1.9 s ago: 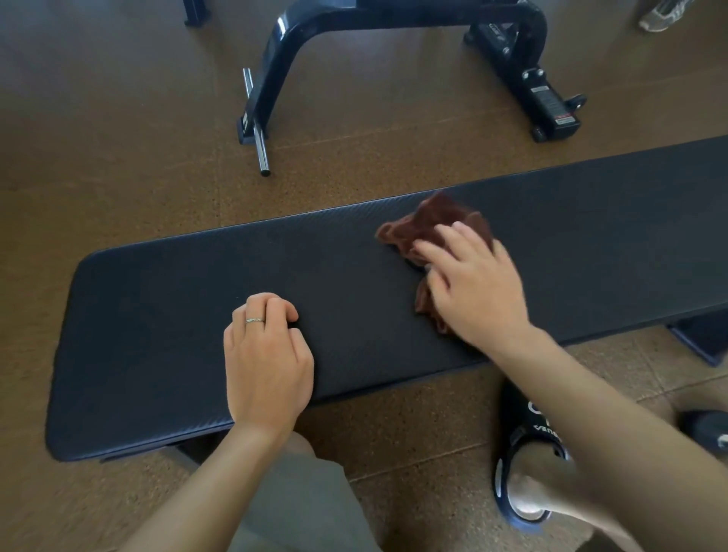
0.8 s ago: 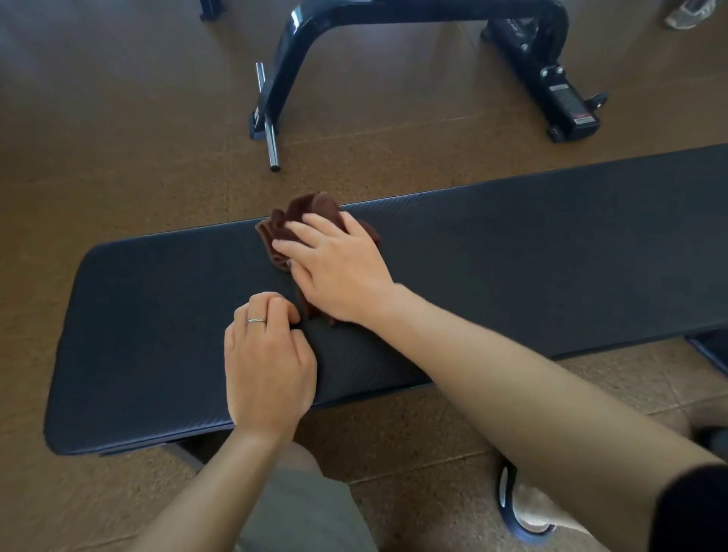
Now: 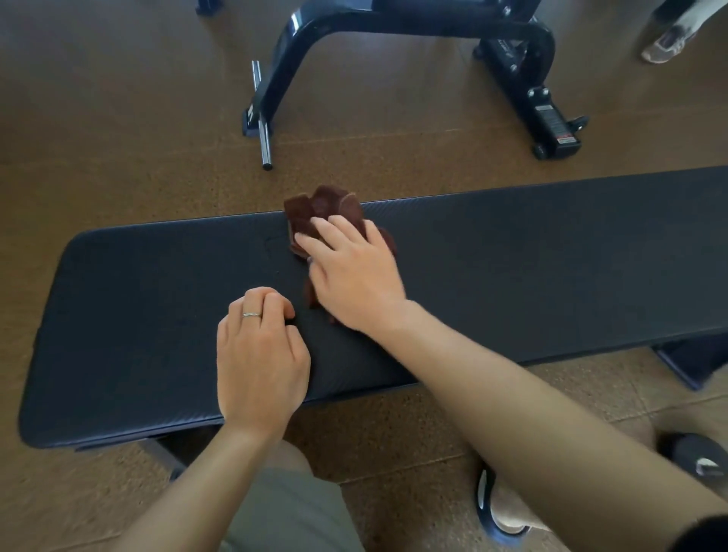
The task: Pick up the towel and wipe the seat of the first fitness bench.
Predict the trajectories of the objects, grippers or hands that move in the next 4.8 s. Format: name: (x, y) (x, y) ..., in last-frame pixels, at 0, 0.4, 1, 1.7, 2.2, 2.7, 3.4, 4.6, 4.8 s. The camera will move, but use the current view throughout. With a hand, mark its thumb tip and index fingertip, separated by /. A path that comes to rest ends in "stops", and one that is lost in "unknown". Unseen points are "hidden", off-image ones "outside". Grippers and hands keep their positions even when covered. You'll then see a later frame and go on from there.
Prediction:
brown towel: (332, 228) (434, 228) (382, 223) (294, 221) (312, 220) (318, 290) (187, 333) (162, 306) (93, 271)
left hand: (277, 326)/(287, 319) (276, 328)/(287, 322) (279, 326)/(289, 319) (273, 324)/(283, 328) (272, 322)/(281, 322) (84, 355)/(37, 332) (67, 377)/(26, 358) (65, 381)/(25, 360) (61, 382)/(25, 361)
right hand: (318, 262)/(308, 243) (406, 245)/(405, 221) (354, 236)/(352, 213) (292, 231)/(280, 227) (294, 251)/(286, 228) (309, 327)/(292, 303) (183, 385)/(164, 356) (163, 349)/(144, 325) (84, 316)/(70, 297)

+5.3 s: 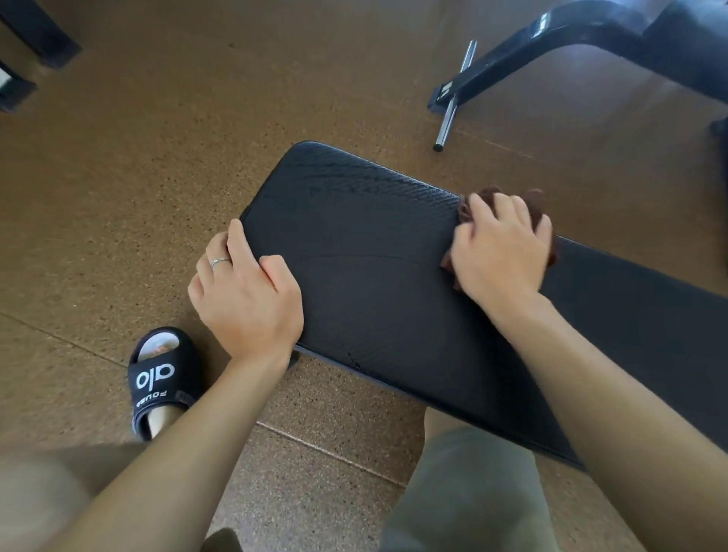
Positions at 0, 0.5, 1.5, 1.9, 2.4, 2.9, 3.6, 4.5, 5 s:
brown towel: (500, 225) (455, 203) (305, 157) (356, 159) (396, 174) (380, 231) (304, 241) (265, 265) (279, 250)
left hand: (256, 261)/(231, 227) (256, 260)/(231, 228) (246, 258)/(230, 227) (248, 259)/(231, 227) (250, 262)/(232, 229) (249, 259)/(231, 224) (225, 249)/(250, 229) (224, 212)/(262, 245) (245, 207)/(258, 227)
right hand: (473, 223)/(473, 207) (444, 212)/(435, 194) (275, 185)/(277, 174) (350, 171)/(349, 166) (356, 181)/(371, 170) (371, 272)/(360, 237) (268, 279)/(270, 238) (222, 286)/(238, 260) (235, 279)/(247, 262)

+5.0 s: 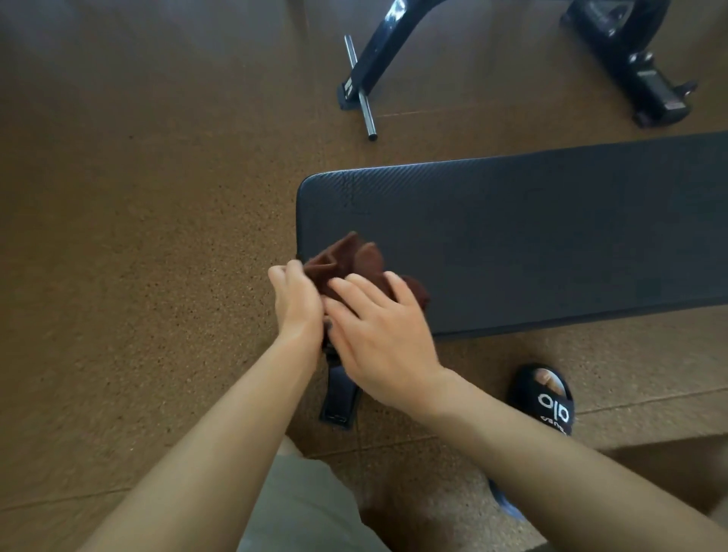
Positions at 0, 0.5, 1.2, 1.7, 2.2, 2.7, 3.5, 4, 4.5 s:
brown towel: (357, 273) (381, 241) (498, 179) (401, 219) (372, 256) (416, 255) (434, 213) (433, 198) (461, 167)
left hand: (302, 255)/(312, 269) (284, 261)/(305, 270) (283, 264)/(305, 275) stops
right hand: (339, 315)/(330, 299) (369, 271)/(351, 250) (490, 168)/(486, 163) (411, 243)/(398, 221) (368, 295)/(352, 266) (386, 301)/(385, 254) (465, 196)/(459, 183) (393, 212)/(404, 192) (451, 176)/(452, 168)

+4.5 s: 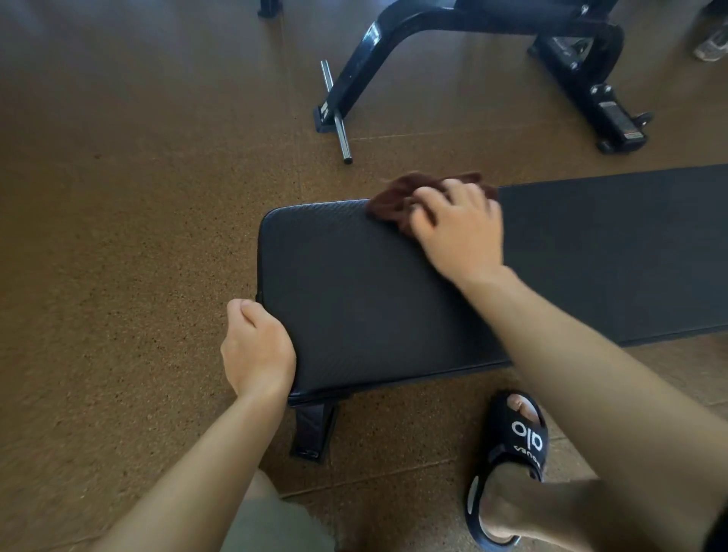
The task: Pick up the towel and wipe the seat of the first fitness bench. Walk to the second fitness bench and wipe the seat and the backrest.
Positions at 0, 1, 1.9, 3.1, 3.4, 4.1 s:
brown towel: (427, 201) (354, 301) hidden hidden outside outside
left hand: (240, 307)/(264, 313) (264, 290)/(249, 299) unknown
right hand: (416, 212)/(419, 202) (341, 309)/(348, 305) unknown

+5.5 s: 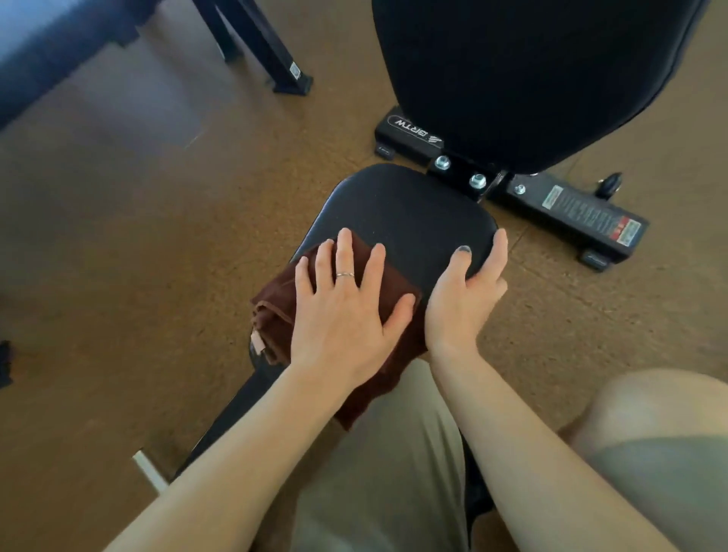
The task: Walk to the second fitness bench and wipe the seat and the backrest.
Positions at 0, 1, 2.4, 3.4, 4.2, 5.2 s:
brown towel: (339, 319) (371, 263) (355, 292) (355, 215) (324, 277) (326, 267)
left hand: (403, 291)/(371, 250) (422, 239)/(400, 200) (405, 284)/(403, 237) (368, 178)/(354, 163) (324, 238)/(306, 212) (335, 229)/(309, 208)
right hand: (469, 248)/(504, 231) (481, 249)/(505, 228) (484, 253)/(504, 229) (483, 255)/(503, 229) stops

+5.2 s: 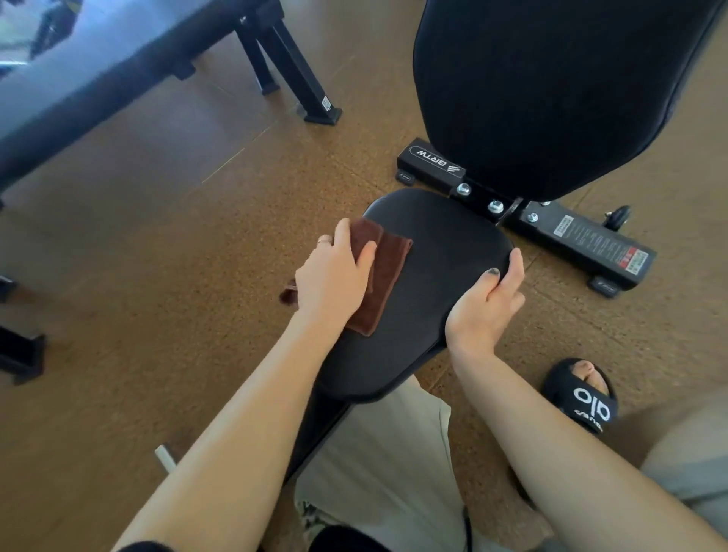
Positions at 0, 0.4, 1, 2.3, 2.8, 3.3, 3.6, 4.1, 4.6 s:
brown towel: (358, 275) (367, 320) (422, 298) (443, 283) (412, 314) (485, 252) (400, 328) (379, 333) (370, 344)
left hand: (369, 241)/(346, 223) (413, 297)/(402, 260) (482, 312)/(475, 256) (491, 300)/(488, 256) (436, 348)/(456, 297) (527, 241)/(526, 217) (436, 347)/(432, 301) (435, 346)/(443, 301) (401, 373)/(419, 327)
right hand: (499, 273)/(517, 252) (497, 273)/(514, 254) (538, 278)/(503, 267) (548, 308)/(499, 299) (561, 307)/(502, 298) (568, 277)/(515, 267) (540, 275)/(500, 280) (459, 329)/(475, 310) (463, 319)/(472, 287)

